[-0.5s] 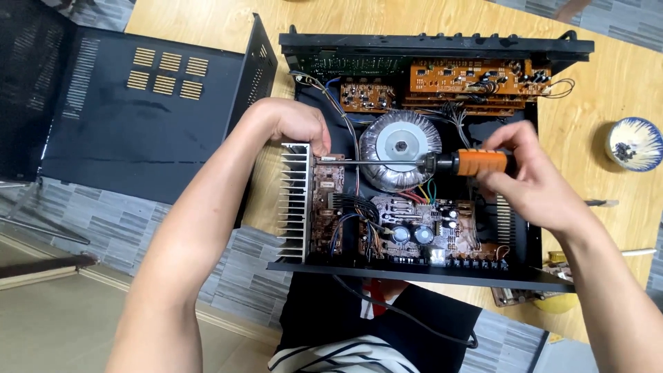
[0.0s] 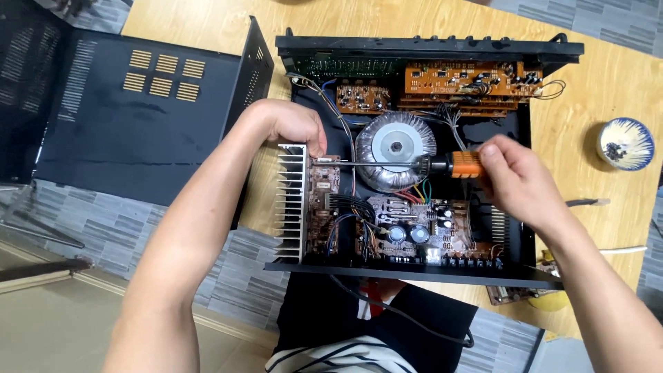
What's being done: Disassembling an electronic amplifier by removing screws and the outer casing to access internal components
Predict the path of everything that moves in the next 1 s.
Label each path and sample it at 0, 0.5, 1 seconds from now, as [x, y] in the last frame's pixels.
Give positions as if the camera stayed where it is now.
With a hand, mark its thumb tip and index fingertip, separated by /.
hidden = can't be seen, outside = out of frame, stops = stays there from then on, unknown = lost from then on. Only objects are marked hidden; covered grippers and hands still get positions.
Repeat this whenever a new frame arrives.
orange-handled screwdriver: [422, 165] [422, 176] [421, 179]
left hand: [314, 155]/[322, 157] [314, 156]/[322, 158] [329, 155]/[334, 160]
right hand: [481, 150]/[482, 168] [462, 191]/[463, 180] [442, 198]/[448, 182]

